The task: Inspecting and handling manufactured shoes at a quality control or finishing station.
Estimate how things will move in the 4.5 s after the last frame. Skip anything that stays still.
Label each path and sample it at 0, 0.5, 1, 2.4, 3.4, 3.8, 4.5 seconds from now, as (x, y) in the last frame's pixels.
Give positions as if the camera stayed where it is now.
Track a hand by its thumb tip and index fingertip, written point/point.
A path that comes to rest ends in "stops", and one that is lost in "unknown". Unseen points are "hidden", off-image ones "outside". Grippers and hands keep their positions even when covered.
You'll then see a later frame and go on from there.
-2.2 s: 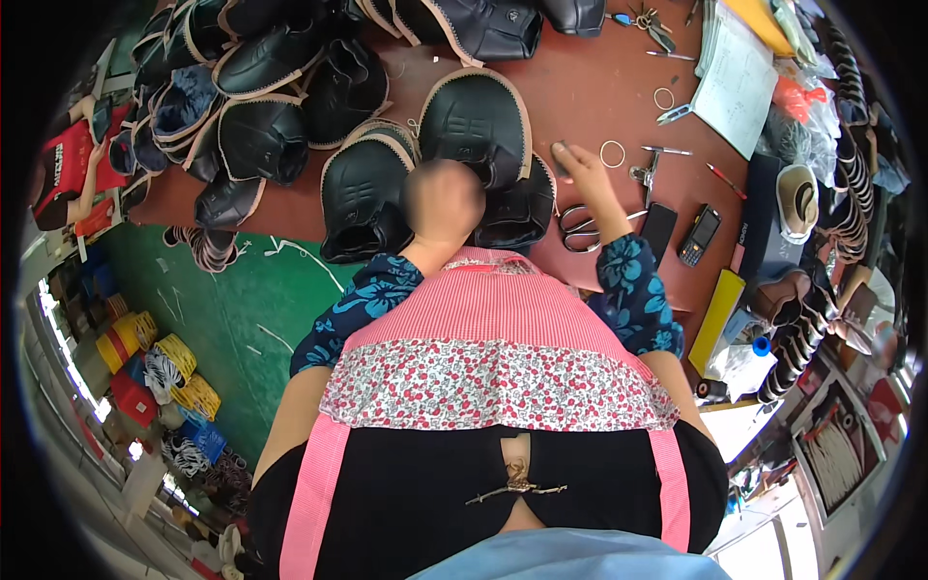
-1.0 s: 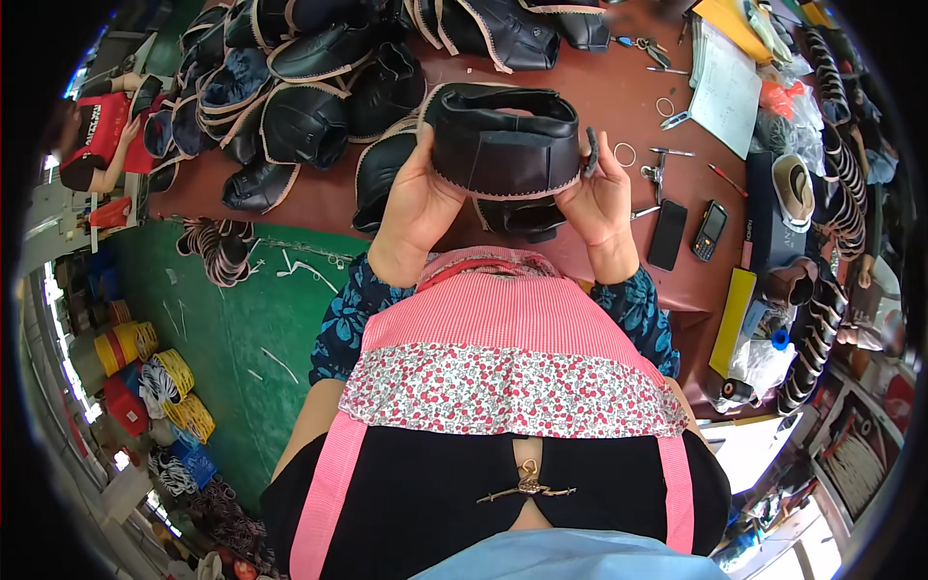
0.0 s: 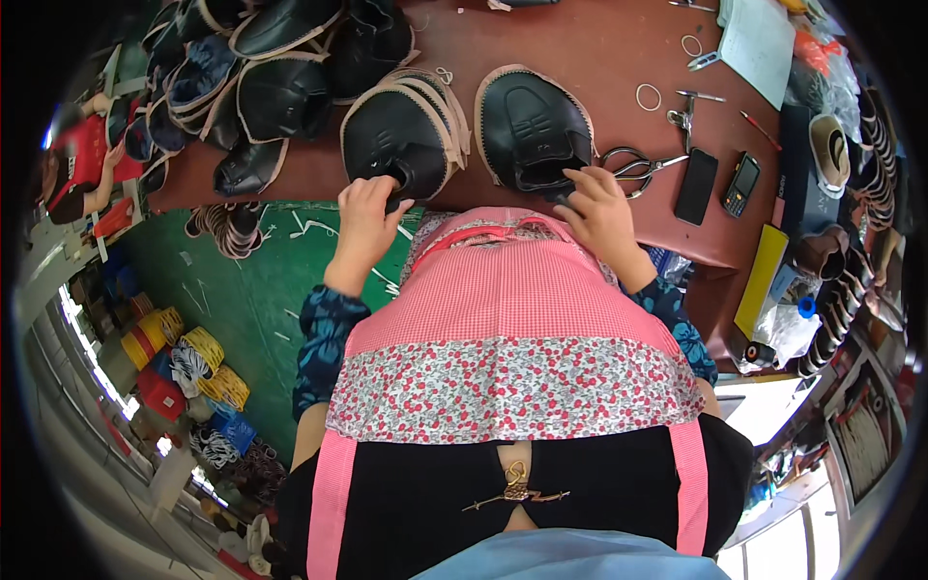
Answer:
black leather shoe upper with tan trim: outside outside outside (585, 65) (555, 136) (562, 135) (561, 164)
small grey cleaning pad: hidden hidden hidden (620, 121) (585, 155) hidden hidden
left hand: (411, 202)/(397, 184) (396, 203)/(394, 184) outside (472, 144)/(458, 31) (548, 177)/(567, 163) (549, 165)/(569, 152) (507, 100)/(493, 61)
right hand: (563, 210)/(576, 202) (544, 183)/(557, 182) (564, 67)/(579, 65) (651, 101)/(611, 113) (580, 157)/(595, 160) (602, 137)/(612, 140) (649, 90)/(657, 57)

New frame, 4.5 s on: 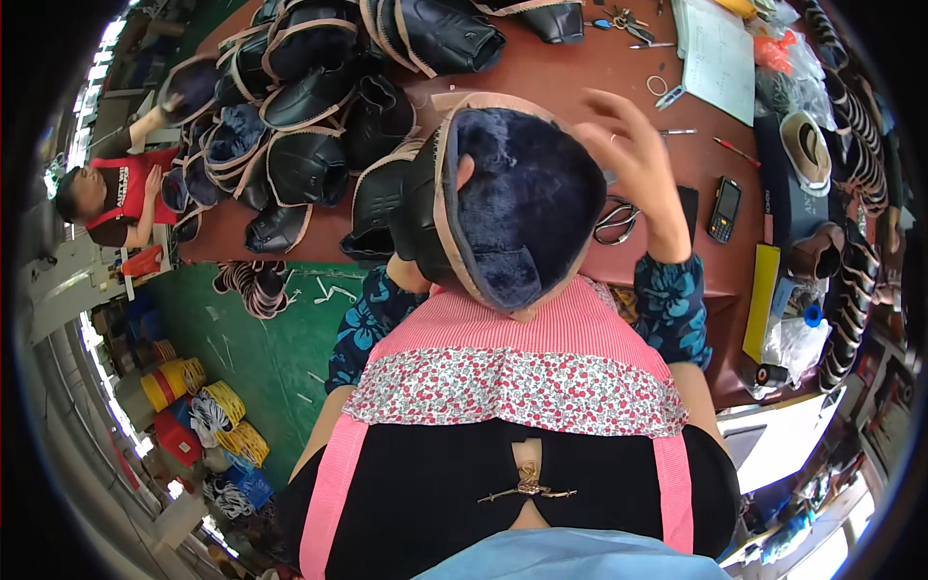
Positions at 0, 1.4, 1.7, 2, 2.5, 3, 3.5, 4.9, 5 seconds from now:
black leather shoe upper with tan trim: (500, 203) (494, 235) (494, 232) (494, 228) (502, 222) (510, 220) (511, 216) (514, 205) (509, 214)
left hand: (468, 162)/(458, 132) (452, 182)/(449, 157) (460, 201)/(457, 173) (462, 205)/(461, 176) (481, 198)/(481, 167) (494, 189)/(494, 158) (497, 174)/(480, 140) (527, 156)/(528, 117) (530, 174)/(527, 125)
right hand: (585, 133)/(593, 102) (509, 199)/(511, 159) (518, 209)/(520, 184) (550, 225)/(526, 215) (537, 181)/(534, 165) (539, 172)/(542, 153) (525, 192)/(492, 181) (531, 131)/(532, 121) (529, 146)/(539, 134)

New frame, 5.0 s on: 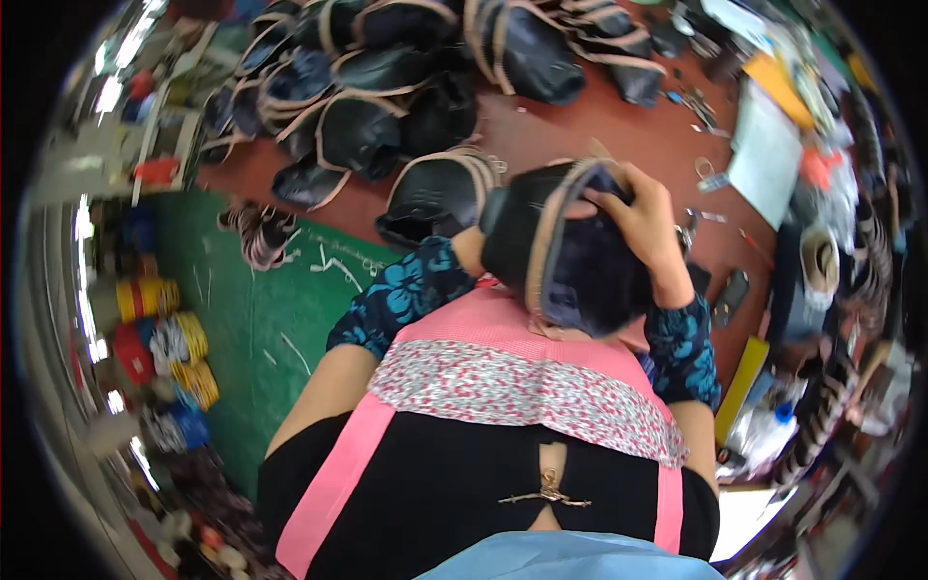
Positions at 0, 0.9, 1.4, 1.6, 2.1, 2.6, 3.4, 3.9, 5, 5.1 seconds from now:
black leather shoe upper with tan trim: (563, 246) (421, 215) (430, 199) (416, 186) (407, 152) (436, 189) stops
black leather shoe upper with tan trim: (536, 58) (536, 58) (536, 58) (536, 58) (517, 116) (515, 167) (527, 203) (534, 246) (550, 252) (547, 251)
left hand: (594, 218)/(603, 175) (405, 273)/(408, 251) (454, 248)/(436, 239) (423, 232)/(413, 220) (428, 181)/(409, 174) (460, 184)/(479, 149) (518, 225)/(534, 187) (545, 228)/(548, 179) (561, 240)/(576, 206) (569, 239)/(583, 200)
right hand: (594, 193)/(605, 184) (545, 233)/(545, 217) (543, 213)/(551, 204) (480, 124)/(468, 101) (512, 151)/(532, 144) (633, 211)/(649, 176) (615, 220)/(575, 202) (576, 217)/(589, 180) (601, 243)/(599, 232) (598, 239)/(595, 228)

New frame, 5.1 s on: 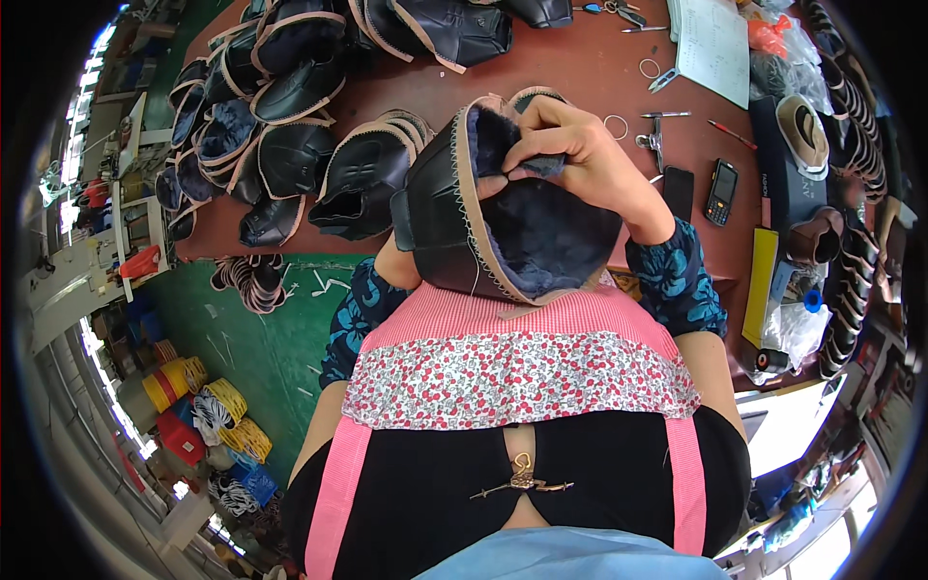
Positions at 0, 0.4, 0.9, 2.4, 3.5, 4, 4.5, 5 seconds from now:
black leather shoe upper with tan trim: (497, 203) (500, 210) (504, 209) (501, 199) (446, 169) (495, 122) (327, 161) (360, 172)
left hand: (499, 184)/(501, 138) (503, 191)/(485, 130) (504, 199)/(492, 145) (491, 156)/(476, 107) (430, 156)/(452, 131) (475, 237)/(460, 211) (331, 245)/(325, 237) (359, 186)/(350, 201)
right hand: (526, 173)/(515, 162) (502, 162)/(508, 110) (522, 180)/(486, 163) (480, 138)/(490, 103) (500, 140)/(489, 89) (536, 124)/(524, 111) (520, 142)/(508, 139) (488, 54)/(500, 35)

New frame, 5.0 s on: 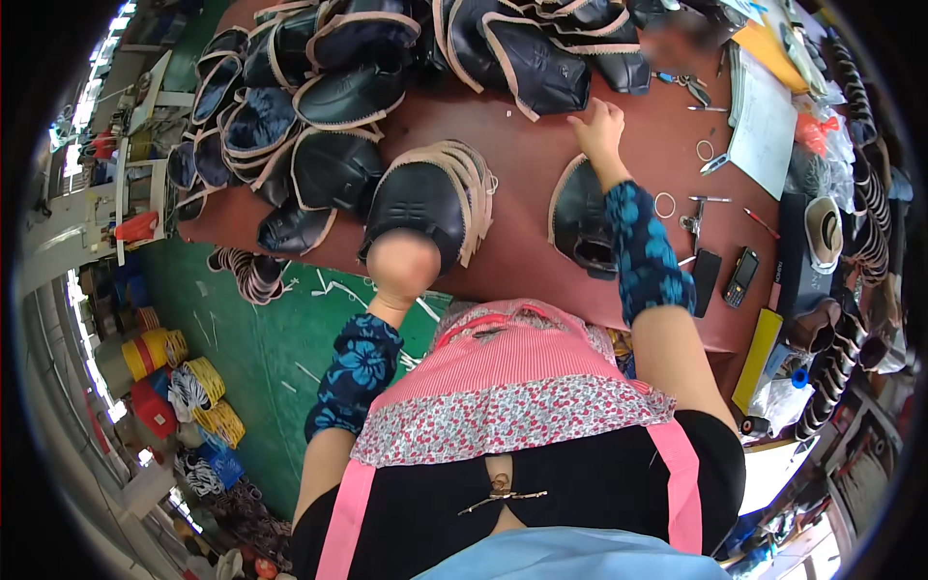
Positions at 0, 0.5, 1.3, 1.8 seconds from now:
black leather shoe upper with tan trim: (416, 210) (388, 223) stops
black leather shoe upper with tan trim: (539, 68) (467, 142) (584, 268) (615, 239)
left hand: (434, 244)/(422, 258) (476, 189)/(459, 153) (518, 270)/(530, 233) (521, 241)/(520, 223)
right hand: (569, 114)/(585, 97) (535, 254)/(539, 233) (634, 284)/(622, 239) (662, 252)/(646, 222)

